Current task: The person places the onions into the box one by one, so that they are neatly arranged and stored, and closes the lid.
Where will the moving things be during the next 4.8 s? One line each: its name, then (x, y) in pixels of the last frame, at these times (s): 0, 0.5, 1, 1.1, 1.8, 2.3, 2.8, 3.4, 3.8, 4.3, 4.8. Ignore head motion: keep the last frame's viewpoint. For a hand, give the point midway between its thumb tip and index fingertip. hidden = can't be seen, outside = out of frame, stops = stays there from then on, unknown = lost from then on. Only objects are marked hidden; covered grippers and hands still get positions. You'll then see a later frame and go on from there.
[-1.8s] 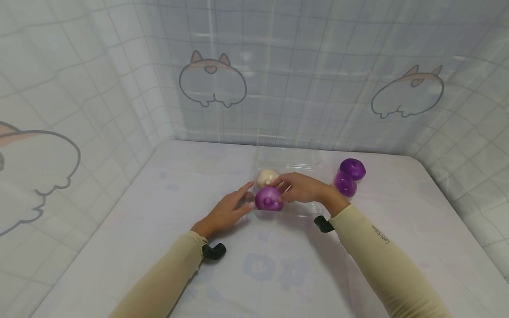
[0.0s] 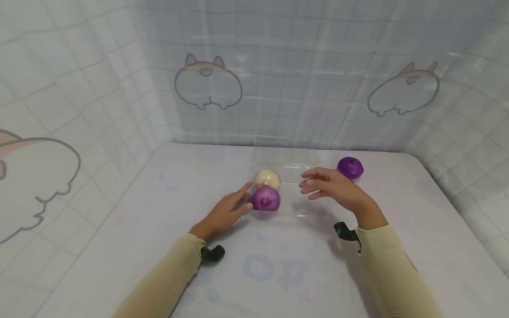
right hand: (298, 180) (315, 176) (331, 173) (332, 173) (359, 170) (361, 175) (360, 178) (346, 180) stops

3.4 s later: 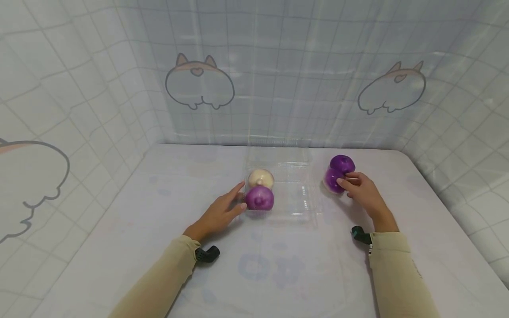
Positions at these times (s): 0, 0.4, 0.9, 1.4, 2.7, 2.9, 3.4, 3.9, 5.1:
purple and white onion: (335, 181) (335, 181) (335, 182) (336, 182) (338, 178) (338, 180) (336, 179) (337, 174) (329, 172)
right hand: (338, 178) (337, 178) (336, 179) (336, 178) (340, 171) (339, 172) (339, 170) (339, 167) (329, 165)

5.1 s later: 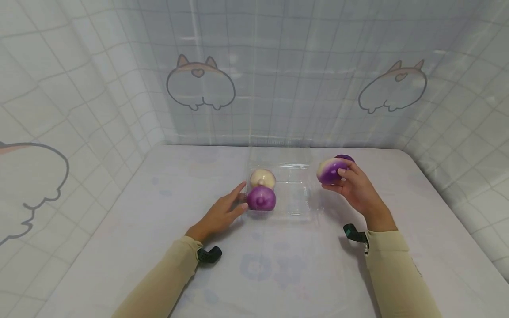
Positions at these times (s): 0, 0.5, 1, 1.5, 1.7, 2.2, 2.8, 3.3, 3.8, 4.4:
purple and white onion: (332, 171) (330, 171) (326, 172) (323, 172) (323, 173) (322, 174) (316, 174) (314, 175) (312, 176) (309, 177)
right hand: (331, 165) (330, 164) (323, 168) (323, 164) (325, 163) (321, 168) (315, 170) (313, 172) (310, 173) (309, 173)

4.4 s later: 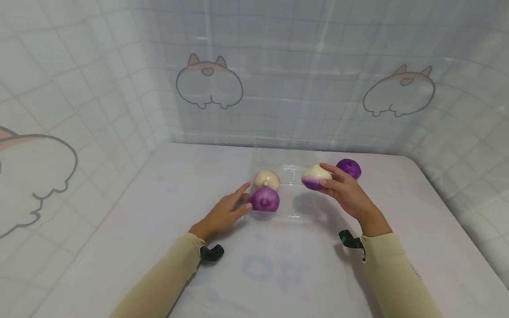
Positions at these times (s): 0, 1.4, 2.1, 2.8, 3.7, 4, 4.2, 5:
purple and white onion: (316, 178) (308, 175) (303, 178) (301, 178) (294, 180) stops
right hand: (315, 173) (302, 173) (297, 178) (293, 173) (286, 177) stops

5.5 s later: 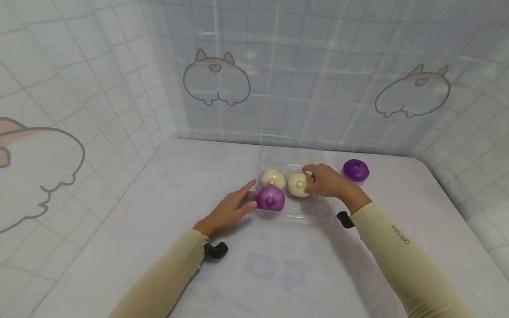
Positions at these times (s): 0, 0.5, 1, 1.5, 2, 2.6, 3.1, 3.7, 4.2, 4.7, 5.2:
right hand: (298, 180) (298, 181) (303, 176) (312, 167) (332, 161) (349, 169) (362, 170) (365, 174) (364, 172) (358, 168) (357, 168)

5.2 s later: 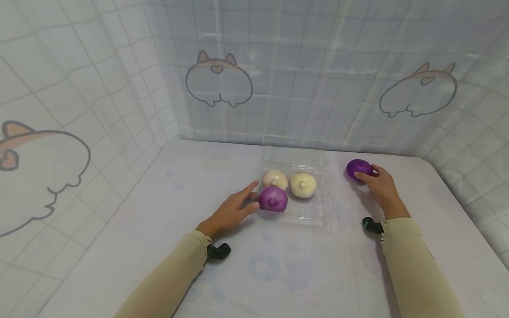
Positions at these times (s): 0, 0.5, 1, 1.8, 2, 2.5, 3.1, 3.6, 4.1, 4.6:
dark purple onion: (360, 170) (361, 170) (362, 173) (363, 174) (362, 173) (357, 172) (354, 166) (348, 164) (344, 167) (337, 168)
right hand: (361, 168) (364, 169) (366, 171) (364, 172) (364, 171) (359, 171) (355, 165) (350, 162) (344, 163) (337, 165)

